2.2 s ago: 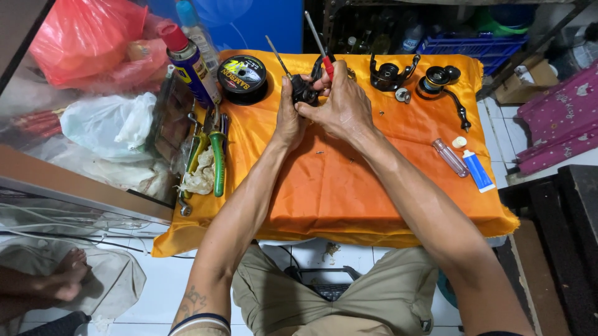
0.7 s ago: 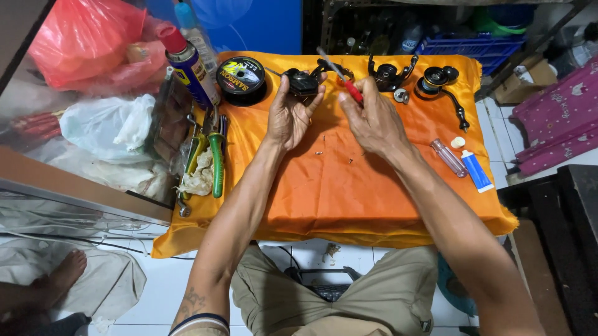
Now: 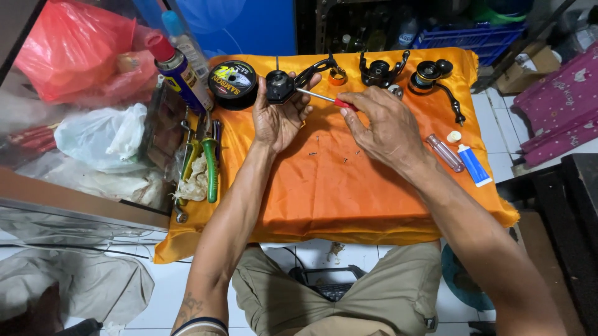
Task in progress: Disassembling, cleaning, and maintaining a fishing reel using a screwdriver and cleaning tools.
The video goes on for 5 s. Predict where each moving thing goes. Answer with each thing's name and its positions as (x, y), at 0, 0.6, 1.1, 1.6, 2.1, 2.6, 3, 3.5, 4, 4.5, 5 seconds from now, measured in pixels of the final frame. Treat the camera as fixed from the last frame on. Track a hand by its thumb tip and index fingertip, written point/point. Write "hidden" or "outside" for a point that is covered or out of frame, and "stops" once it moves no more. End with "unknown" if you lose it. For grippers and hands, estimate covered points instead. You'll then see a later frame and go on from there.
black fishing reel body: (281, 85) (287, 91) (290, 94) (297, 97) (298, 96) (291, 84) (286, 82) (283, 81) (280, 80) (286, 84) (279, 80)
red-handled screwdriver: (343, 104) (353, 109) (347, 101) (348, 98) (353, 104) (334, 115) (323, 113) (317, 111) (319, 120) (326, 97) (367, 108)
black reel side cover: (279, 88) (285, 93) (289, 96) (297, 99) (299, 98) (293, 87) (288, 86) (285, 84) (282, 84) (288, 88) (280, 83)
left hand: (258, 80)/(294, 72) (266, 80)/(301, 80) (270, 80)/(307, 80) (279, 81)/(317, 83) (280, 81)/(317, 81) (270, 78)/(295, 70) (266, 79)/(283, 69) (264, 78)/(280, 68) (259, 78)/(275, 69) (263, 77)/(285, 69) (255, 76)/(282, 68)
right hand: (347, 109)/(339, 100) (343, 120)/(341, 106) (348, 109)/(343, 98) (354, 106)/(350, 104) (354, 105)/(344, 99) (340, 120)/(329, 112) (329, 117)/(320, 107) (328, 119)/(319, 109) (321, 123)/(316, 109) (315, 103)/(318, 85) (358, 113)/(359, 114)

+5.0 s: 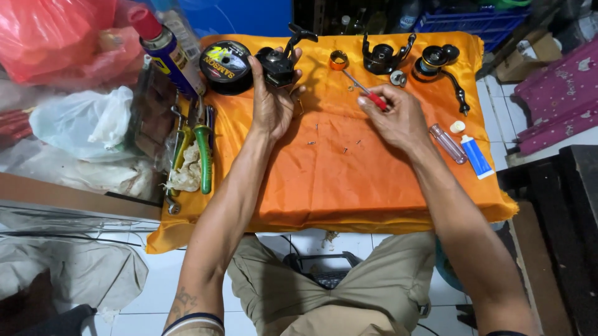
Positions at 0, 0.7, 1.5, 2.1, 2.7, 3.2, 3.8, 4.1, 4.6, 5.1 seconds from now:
black fishing reel body: (278, 64) (257, 60) (259, 59) (267, 59) (285, 65) (283, 67) (282, 67) (276, 65) (270, 65) (279, 67)
red-handled screwdriver: (375, 99) (386, 134) stops
black reel side cover: (278, 68) (258, 64) (261, 62) (269, 62) (286, 68) (285, 70) (283, 69) (278, 68) (270, 68) (281, 70)
thin gold reel trim strip: (300, 105) (300, 105) (300, 109) (301, 96) (295, 81) (291, 84) (299, 80) (304, 74) (313, 64) (304, 71)
left hand: (251, 60)/(280, 51) (230, 58)/(259, 44) (235, 57)/(262, 45) (241, 56)/(263, 43) (262, 59)/(284, 50) (261, 62)/(280, 51) (262, 61)/(279, 50) (255, 61)/(273, 50) (246, 58)/(276, 51) (255, 58)/(284, 54)
right hand: (360, 102)/(361, 103) (379, 136)/(383, 130) (288, 121)/(293, 102) (300, 100)/(294, 93) (303, 82)/(304, 67) (297, 84)/(302, 72) (290, 92)/(300, 67) (308, 76)/(305, 63) (311, 76)/(330, 75) (318, 76)/(306, 68)

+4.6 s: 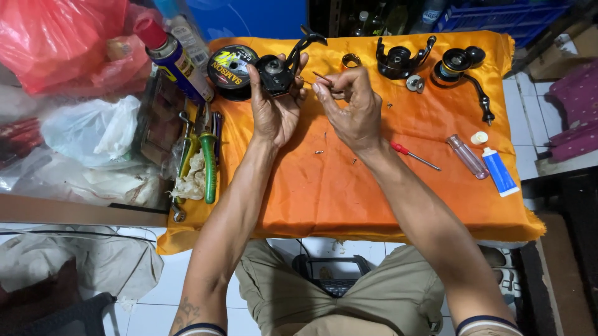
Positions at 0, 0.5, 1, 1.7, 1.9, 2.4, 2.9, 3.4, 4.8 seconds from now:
black fishing reel body: (275, 74) (284, 76) (298, 78) (295, 79) (292, 79) (278, 80) (281, 82) (285, 84) (297, 83)
black reel side cover: (276, 76) (286, 79) (300, 81) (305, 82) (301, 81) (336, 99) (331, 111) (319, 117) (319, 117)
thin gold reel trim strip: (315, 79) (304, 87) hidden hidden hidden hidden hidden (319, 84) (292, 104)
left hand: (250, 67)/(282, 58) (259, 67)/(290, 61) (273, 71)/(303, 61) (278, 76)/(301, 60) (276, 75)/(296, 59) (250, 76)/(275, 61) (255, 76)/(284, 61) (258, 78)/(292, 59) (270, 79)/(302, 54)
right hand: (317, 87)/(336, 86) (324, 87)/(311, 80) (295, 100)/(313, 59) (295, 92)/(310, 51) (295, 91)/(307, 48) (332, 104)/(344, 72) (323, 118)/(335, 87) (349, 93)/(325, 70) (308, 114)/(298, 107)

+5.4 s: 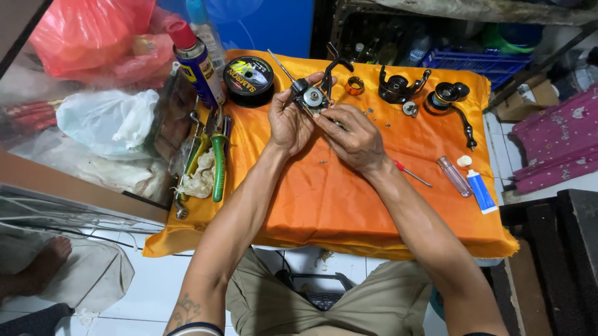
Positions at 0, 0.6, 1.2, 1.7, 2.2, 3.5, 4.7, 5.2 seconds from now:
black fishing reel body: (311, 97) (310, 98) (311, 98) (309, 99) (309, 96) (320, 90) (292, 94) (295, 95)
thin gold reel trim strip: (316, 112) (317, 113) (316, 114) (315, 114) (312, 114) (323, 98) (304, 107) (308, 110)
left hand: (288, 92)/(322, 73) (289, 94)/(322, 74) (289, 94)/(322, 78) (288, 93)/(320, 82) (290, 90)/(319, 80) (298, 80)/(321, 74) (267, 83)/(296, 74) (265, 83)/(298, 74)
right hand: (321, 127)/(313, 118) (318, 131)/(309, 119) (317, 127)/(304, 119) (316, 128)/(306, 121) (320, 125)/(314, 114) (328, 112)/(340, 90) (337, 136)/(349, 114) (331, 135)/(350, 105)

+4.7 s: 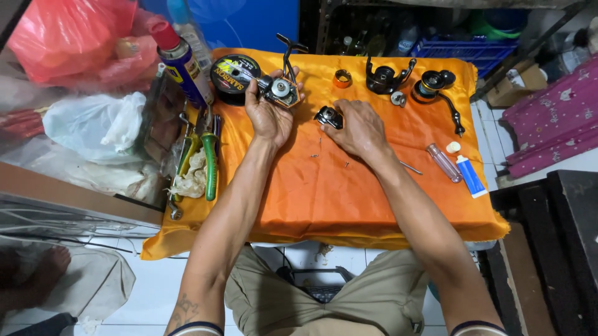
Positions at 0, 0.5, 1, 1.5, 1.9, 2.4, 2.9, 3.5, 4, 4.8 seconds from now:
black fishing reel body: (279, 90) (282, 90) (283, 90) (289, 90) (289, 90) (293, 89) (297, 87) (298, 88) (298, 90) (295, 94)
black reel side cover: (329, 118) (330, 116) (323, 96) (297, 92) (296, 92) (299, 91) (301, 87) (302, 88) (304, 91) (301, 96)
left hand: (253, 80)/(282, 70) (251, 79)/(284, 69) (251, 79)/(285, 70) (256, 81)/(292, 70) (258, 79)/(295, 67) (261, 79)/(299, 69) (280, 88)/(310, 77) (290, 94)/(309, 78) (304, 101)/(305, 73) (295, 83)/(302, 73)
right hand: (327, 129)/(337, 106) (321, 128)/(338, 97) (318, 110)/(333, 76) (292, 106)/(305, 76) (294, 105)/(301, 80) (294, 103)/(302, 78) (304, 97)/(304, 76) (301, 95)/(301, 80) (300, 102)/(308, 77) (298, 112)/(314, 82)

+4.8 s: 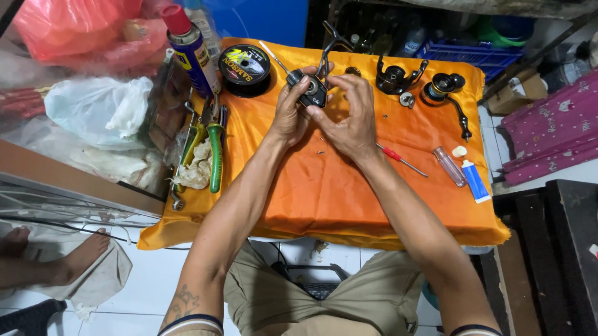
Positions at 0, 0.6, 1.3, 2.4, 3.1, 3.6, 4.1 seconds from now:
black fishing reel body: (307, 89) (307, 89) (307, 91) (297, 97) (286, 95) (292, 93) (295, 95)
red-handled screwdriver: (391, 153) (391, 153) (391, 153) (391, 153) (389, 152) (394, 123) (348, 136)
black reel side cover: (313, 91) (313, 92) (310, 93) (298, 99) (289, 97) (296, 96) (297, 98)
left hand: (308, 77)/(316, 67) (311, 78)/(316, 64) (304, 81)/(318, 65) (290, 81)/(305, 69) (266, 72)/(295, 76) (257, 72)/(303, 72) (277, 74)/(311, 75)
right hand: (310, 108)/(328, 78) (317, 97)/(325, 92) (317, 101)/(324, 93) (318, 108)/(318, 103) (382, 150)/(383, 148) (422, 126)/(399, 115) (348, 143)/(337, 126)

